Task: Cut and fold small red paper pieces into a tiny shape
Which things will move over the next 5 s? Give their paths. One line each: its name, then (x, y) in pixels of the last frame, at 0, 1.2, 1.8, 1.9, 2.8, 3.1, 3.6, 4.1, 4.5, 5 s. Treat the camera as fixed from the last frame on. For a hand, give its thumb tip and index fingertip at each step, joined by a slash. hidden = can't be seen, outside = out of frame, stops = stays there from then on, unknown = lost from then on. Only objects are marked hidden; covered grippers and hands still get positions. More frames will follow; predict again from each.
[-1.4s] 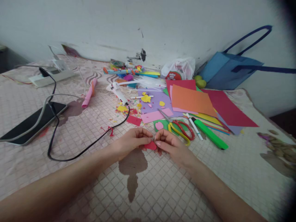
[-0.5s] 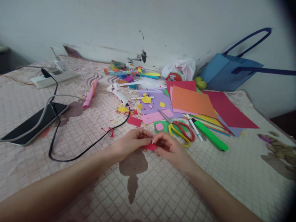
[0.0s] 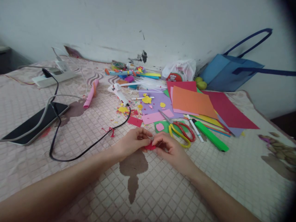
small folded red paper piece: (150, 146) (151, 144) (152, 143) (152, 143) (151, 140) stops
right hand: (156, 149)/(153, 147) (153, 148)/(154, 145) (155, 146)/(153, 144) (154, 146)/(153, 145) (155, 143)/(154, 145) (155, 142)/(155, 143) (155, 141)/(155, 142) stops

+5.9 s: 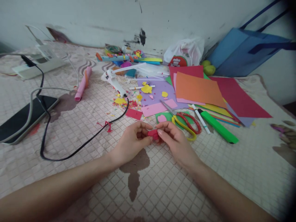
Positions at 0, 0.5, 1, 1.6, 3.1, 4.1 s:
small folded red paper piece: (153, 134) (153, 135) (153, 133) (154, 134) (151, 148) (151, 153)
left hand: (154, 139)/(152, 130) (155, 139)/(153, 130) (155, 139)/(153, 129) (157, 139)/(155, 132) (149, 145)/(152, 149) (149, 152)/(152, 154)
right hand: (159, 130)/(157, 129) (156, 133)/(157, 128) (154, 135)/(156, 129) (157, 133)/(159, 134) (156, 146)/(153, 150) (159, 154)/(151, 156)

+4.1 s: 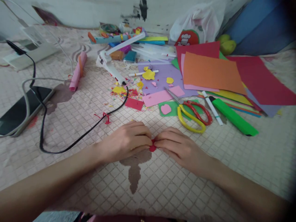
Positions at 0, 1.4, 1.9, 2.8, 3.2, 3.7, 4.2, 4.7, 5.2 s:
small folded red paper piece: (153, 146) (153, 147) (153, 147) (155, 144) (154, 144) (150, 143) (148, 144) stops
left hand: (150, 145)/(153, 147) (150, 146)/(152, 147) (152, 149)/(153, 147) (153, 149)/(153, 149) (154, 148)/(153, 151) (147, 147)/(150, 148) (144, 145)/(146, 147) (145, 147)/(146, 149) (146, 147)/(147, 150)
right hand: (162, 148)/(152, 150) (160, 149)/(153, 148) (160, 148)/(153, 149) (160, 148)/(154, 149) (159, 148)/(154, 149) (160, 149)/(151, 148) (156, 147)/(149, 145) (152, 142)/(151, 146) (153, 143)/(151, 147)

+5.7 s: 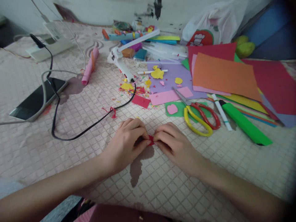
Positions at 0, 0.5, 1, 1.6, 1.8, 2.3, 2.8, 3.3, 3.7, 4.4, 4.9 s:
left hand: (148, 141)/(148, 142) (148, 140)/(148, 141) (148, 139)/(146, 141) (148, 139)/(146, 141) (147, 139)/(146, 141) (148, 137)/(147, 137) (146, 137)/(147, 135) (147, 139)/(147, 136) (148, 139)/(149, 136) (147, 139)/(149, 141) (148, 137)/(148, 140)
right hand: (156, 141)/(155, 144) (157, 140)/(154, 144) (157, 140)/(154, 144) (162, 150)/(150, 148) (160, 151)/(152, 150) (160, 151)/(152, 150) (160, 151)/(153, 152) (160, 151)/(152, 152) (161, 149)/(153, 148) (159, 140)/(157, 143) (157, 140)/(157, 143)

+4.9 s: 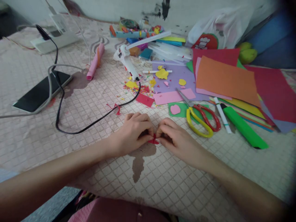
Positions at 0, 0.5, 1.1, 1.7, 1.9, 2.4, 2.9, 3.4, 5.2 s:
small folded red paper piece: (154, 141) (153, 141) (153, 141) (153, 139) (155, 138) (154, 140) (152, 139) (160, 133) (156, 132)
left hand: (151, 135)/(151, 138) (150, 136)/(151, 138) (151, 136)/(151, 137) (152, 134)/(150, 136) (154, 139)/(149, 132) (156, 139)/(148, 132) (154, 137)/(151, 133) (157, 134)/(155, 136) (158, 133)/(154, 138)
right hand: (160, 138)/(159, 141) (160, 138)/(159, 141) (160, 139)/(159, 139) (154, 140)/(157, 139) (154, 139)/(157, 139) (155, 144)/(157, 138) (158, 142)/(156, 136) (160, 135)/(160, 130) unknown

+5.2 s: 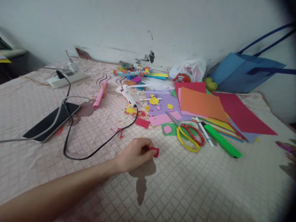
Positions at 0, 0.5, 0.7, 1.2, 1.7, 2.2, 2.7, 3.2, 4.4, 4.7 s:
small folded red paper piece: (155, 152) (156, 152) (156, 152) (159, 151) (156, 138) (158, 141) (158, 142) (155, 144) stops
left hand: (157, 152)/(154, 157) (157, 152)/(155, 158) (158, 152)/(155, 158) (160, 150)/(157, 155) (158, 138)/(156, 143) (161, 145)/(158, 147) (162, 146)/(159, 144) (155, 141)/(156, 138) (156, 144)/(155, 146) (156, 147)/(154, 147)

